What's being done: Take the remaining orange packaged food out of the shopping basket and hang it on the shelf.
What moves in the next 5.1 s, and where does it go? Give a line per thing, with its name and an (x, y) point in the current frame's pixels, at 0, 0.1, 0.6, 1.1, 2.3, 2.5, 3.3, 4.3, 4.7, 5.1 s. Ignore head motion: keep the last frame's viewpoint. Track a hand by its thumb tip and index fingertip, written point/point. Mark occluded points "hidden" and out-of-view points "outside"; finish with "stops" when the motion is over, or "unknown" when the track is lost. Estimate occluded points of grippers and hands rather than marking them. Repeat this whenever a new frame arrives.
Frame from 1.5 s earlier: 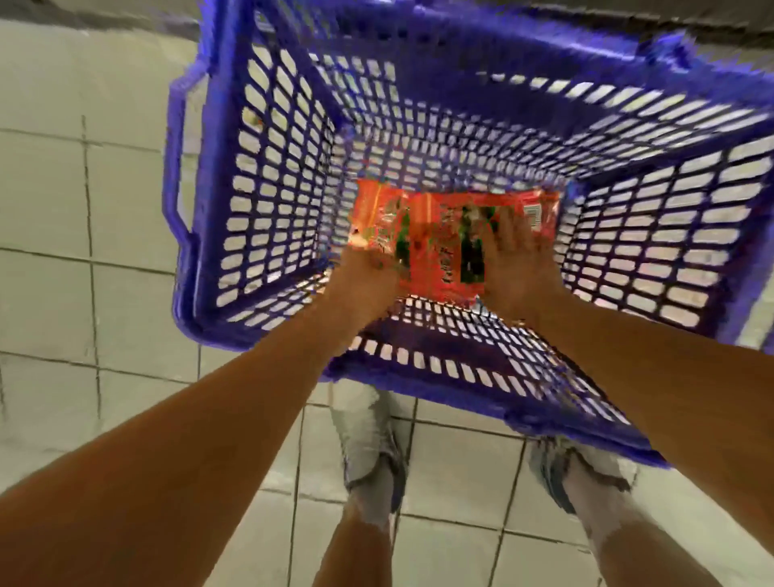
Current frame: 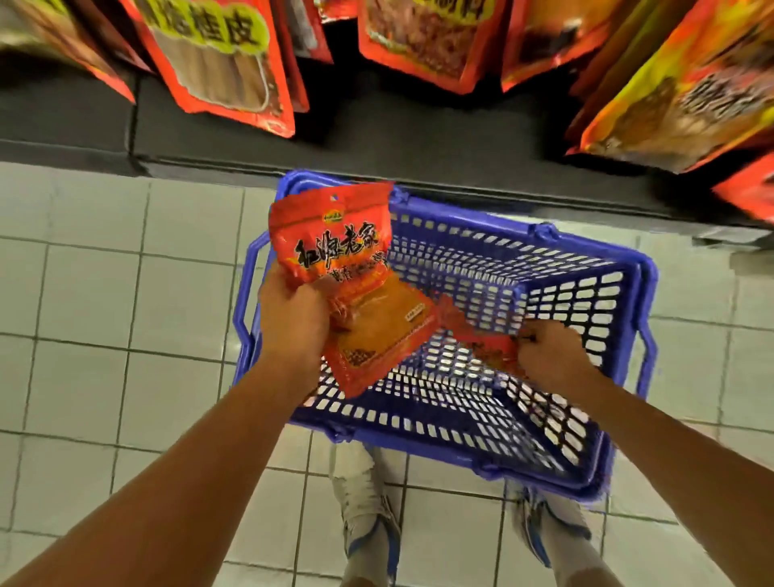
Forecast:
orange-red spice packet: (484, 343) (533, 350) hidden hidden hidden hidden hidden hidden hidden hidden
right hand: (524, 350)/(511, 355) (560, 358)/(551, 367) unknown

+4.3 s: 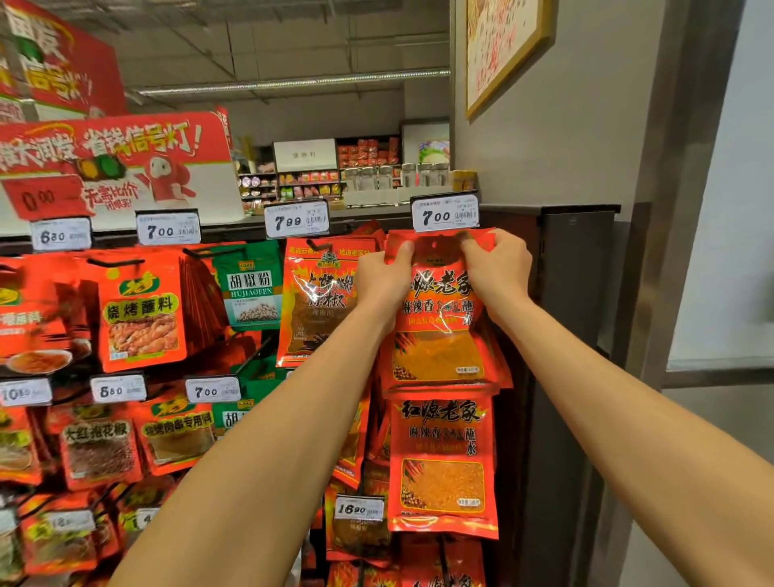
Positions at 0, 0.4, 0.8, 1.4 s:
left hand: (408, 240)/(413, 268) (407, 240)/(412, 270) (416, 231)/(413, 258) (406, 281)/(408, 305)
right hand: (463, 231)/(465, 251) (467, 232)/(469, 249) (464, 225)/(474, 245) (465, 255)/(465, 268)

